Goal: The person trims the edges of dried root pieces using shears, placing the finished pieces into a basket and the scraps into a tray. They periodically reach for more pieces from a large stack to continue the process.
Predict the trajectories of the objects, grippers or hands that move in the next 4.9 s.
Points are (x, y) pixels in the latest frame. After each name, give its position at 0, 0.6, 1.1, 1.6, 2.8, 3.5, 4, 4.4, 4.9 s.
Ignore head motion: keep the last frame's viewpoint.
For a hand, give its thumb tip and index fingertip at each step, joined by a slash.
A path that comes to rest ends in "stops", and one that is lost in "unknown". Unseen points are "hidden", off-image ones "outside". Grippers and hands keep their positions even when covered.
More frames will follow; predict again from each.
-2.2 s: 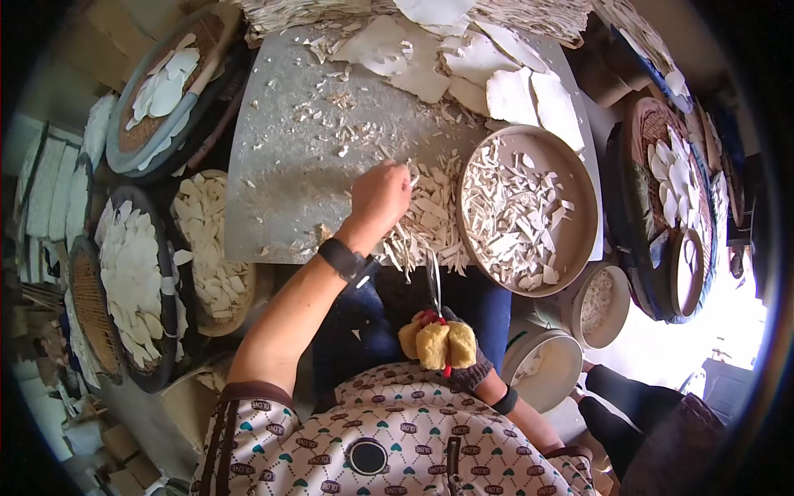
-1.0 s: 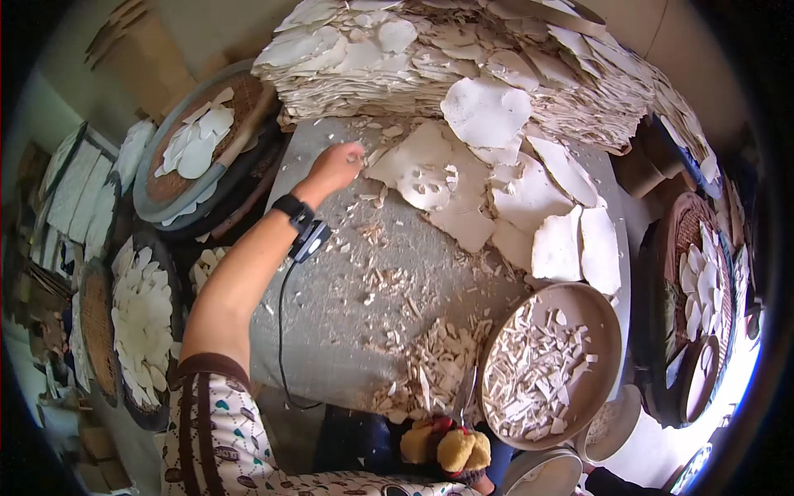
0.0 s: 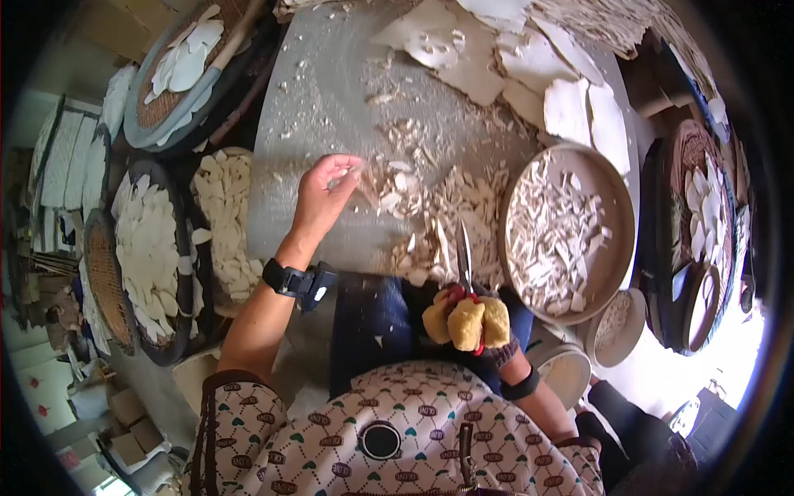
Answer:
shears with yellow padded red handles: (468, 295) (464, 322) (441, 309) (451, 318) (460, 319) (446, 340) (461, 328) (475, 317) (436, 314)
small white root sliver: hidden (393, 196) (419, 265) (228, 245) hidden hidden hidden hidden hidden
large lobed white root slice: (424, 35) (424, 35) (424, 35) (424, 35) (423, 30) (362, 155) (375, 207) (404, 258) (388, 198)
left hand: (359, 176)/(363, 162) (382, 203)/(382, 202) (413, 264)/(418, 254) (243, 237)/(241, 223) (419, 59)/(428, 47) (338, 160)/(335, 147) (343, 237)/(345, 218) (362, 277)/(367, 250) (355, 248)/(345, 216)
right hand: (476, 294)/(461, 288) (469, 329)/(460, 322) (449, 320)/(434, 309) (465, 320)/(453, 316) (453, 337)/(454, 323) (445, 352)/(438, 343) (475, 341)/(459, 333) (485, 334)/(469, 313) (449, 312)/(432, 313)

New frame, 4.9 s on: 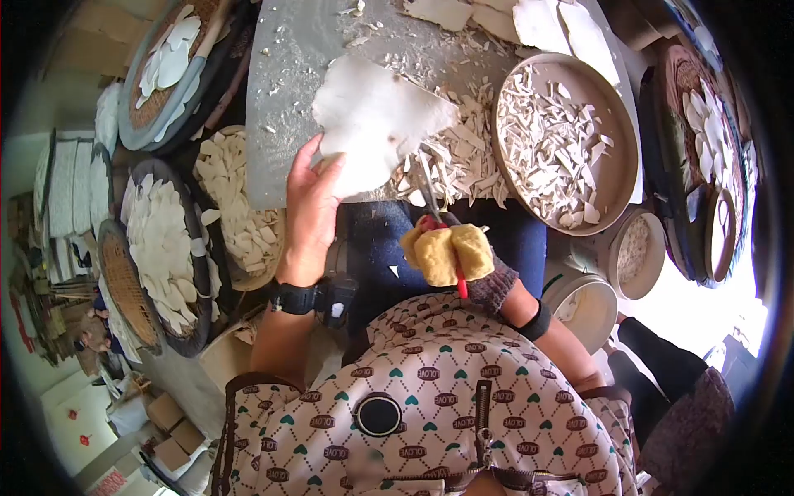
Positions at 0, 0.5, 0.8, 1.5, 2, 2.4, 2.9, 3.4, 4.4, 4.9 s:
shears with yellow padded red handles: (439, 224) (431, 227) (429, 220) (435, 218) (438, 211) (440, 209) (445, 206) (441, 216) (442, 210) (448, 201)
large lobed white root slice: (376, 123) (407, 141) (425, 141) (434, 141) (439, 130) (438, 135) (431, 138) (407, 106) (386, 113) (415, 156)
oblong white root piece: hidden hidden hidden hidden hidden hidden hidden hidden (420, 75) (414, 93)
left hand: (342, 158)/(331, 135) (369, 166)/(357, 137) (376, 164)/(368, 133) (383, 165)/(378, 136) (382, 159)/(385, 134) (386, 157)/(379, 129) (380, 161)/(380, 128) (358, 134)/(344, 105) (360, 132)/(369, 122) (388, 168)/(382, 143)
right hand: (452, 222)/(434, 223) (445, 240)/(428, 228) (432, 241)/(414, 234) (436, 246)/(419, 230) (432, 243)/(419, 223) (440, 239)/(426, 229) (442, 234)/(430, 222) (442, 254)/(430, 236) (451, 241)/(434, 220) (456, 217)/(437, 208)

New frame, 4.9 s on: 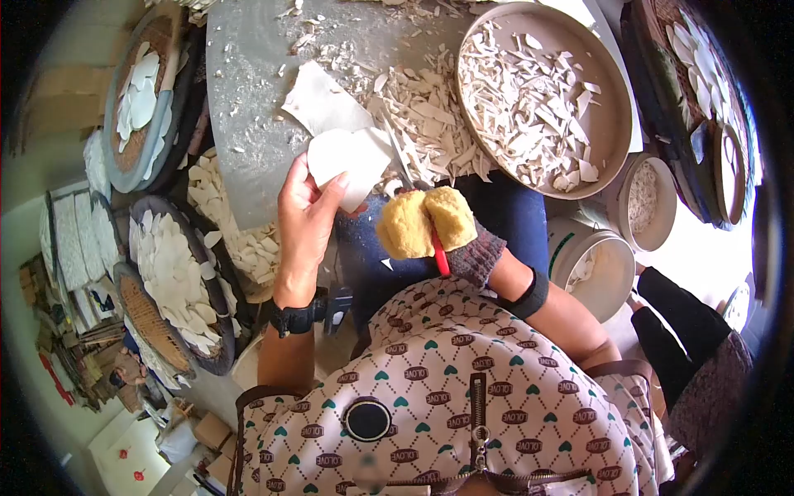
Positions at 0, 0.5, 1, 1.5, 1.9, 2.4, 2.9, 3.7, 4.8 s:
shears with yellow padded red handles: (413, 193) (412, 204) (417, 217) (414, 213) (424, 204) (420, 199) (416, 207) (418, 201) (452, 245)
large lobed white root slice: (351, 162) (335, 142) (337, 150) (343, 155) (337, 155) (362, 172) (355, 158) (369, 168) hidden
left hand: (341, 173)/(332, 147) (323, 154)/(308, 124) (315, 154)/(316, 129) (334, 173)/(340, 177) (327, 165)/(320, 148) (347, 169)/(331, 148) (345, 163)/(334, 136) (360, 166)/(360, 141) (674, 170)/(691, 132)
right hand: (425, 209)/(403, 203) (424, 225)/(405, 215) (425, 238)/(410, 225) (434, 230)/(409, 218) (432, 225)/(413, 219) (426, 221)/(410, 212) (418, 239)/(405, 225) (415, 241)/(404, 221) (452, 276)/(451, 263)

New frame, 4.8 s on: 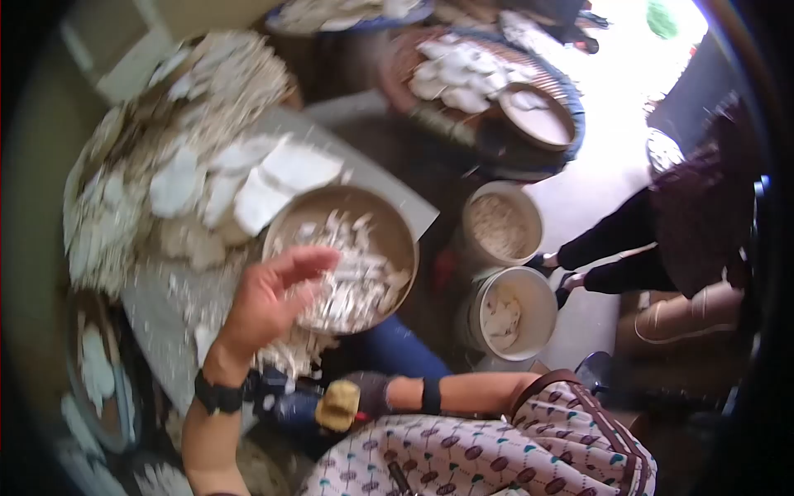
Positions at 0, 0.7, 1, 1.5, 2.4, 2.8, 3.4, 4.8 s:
shears with yellow padded red handles: (325, 399) (324, 396) (322, 396) (322, 399) (294, 386) (292, 384) (289, 393) (288, 397)
oblong white root piece: (207, 343) (207, 343) (213, 358) (193, 356) (227, 378) (236, 380) (235, 380) (220, 388)
left hand: (314, 293)/(321, 250) (241, 378)/(218, 377) (246, 380)/(220, 370) (215, 384)/(207, 376) (233, 409)/(210, 397) (242, 408)/(220, 399) (234, 396)/(214, 384) (225, 401)/(207, 396)
right hand: (336, 417)/(336, 410) (340, 416)/(333, 407) (341, 418)/(331, 407) (339, 420)/(331, 409) (306, 384)/(294, 389) (303, 392)/(291, 396) (305, 418)/(292, 412) (301, 417)/(291, 411)

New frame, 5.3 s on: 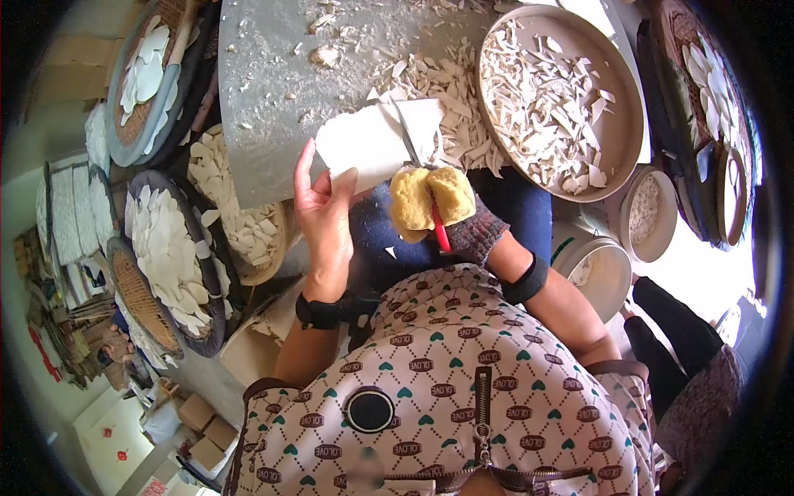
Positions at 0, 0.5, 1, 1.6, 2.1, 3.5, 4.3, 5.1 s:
shears with yellow padded red handles: (421, 171) (423, 174) (412, 193) (413, 183) (416, 186) (424, 194) (496, 300) (447, 274)
oblong white root piece: (362, 148) (360, 150) (344, 140) (357, 144) (354, 147) (354, 142) hidden hidden
left hand: (351, 173)/(315, 143) (338, 167)/(312, 131) (342, 148)/(300, 127) (355, 151)/(320, 123) (354, 156)/(313, 126) (346, 145)/(338, 120) (691, 180)/(695, 104) (404, 136)/(422, 117)
right hand: (408, 210)/(394, 193) (426, 196)/(408, 188) (415, 214)/(403, 204) (402, 218)/(396, 207) (411, 225)/(398, 211) (422, 231)/(412, 214) (495, 298)/(478, 309) (451, 291)/(439, 267)

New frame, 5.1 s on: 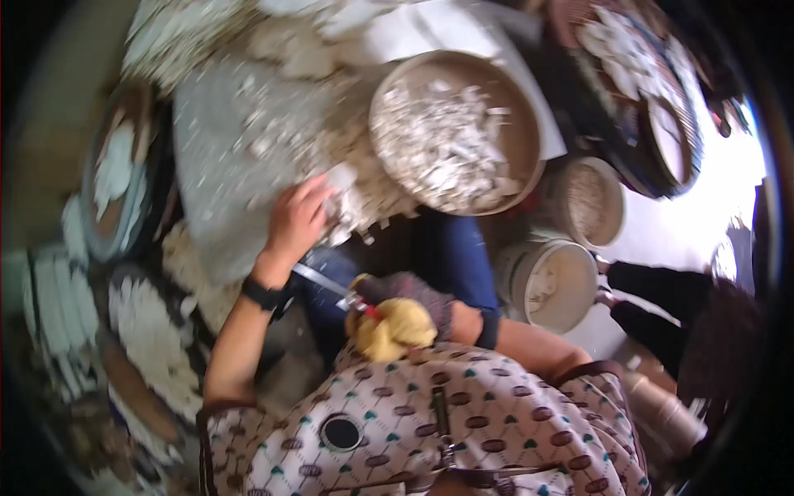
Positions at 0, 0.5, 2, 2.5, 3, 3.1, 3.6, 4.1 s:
shears with yellow padded red handles: (367, 310) (361, 277) (365, 243) (352, 240) (351, 241) (351, 241) (349, 240) (340, 241)
small wedge-shaped white root piece: (337, 181) (291, 179) (316, 203) (305, 204) (315, 217) (313, 219) (312, 227) (300, 221)
left hand: (317, 207)/(327, 188) (275, 188)/(273, 182) (306, 204)/(300, 188) (296, 207)/(291, 195) (300, 217)/(294, 205) (299, 218)/(294, 206) (300, 216)/(289, 198) (290, 219)/(284, 207)
right hand: (373, 322)/(360, 306) (364, 271)/(353, 277) (363, 274)/(357, 260) (361, 257)/(344, 251) (352, 266)/(342, 262) (353, 263)/(343, 260) (353, 258)/(342, 258) (343, 261)/(330, 258)

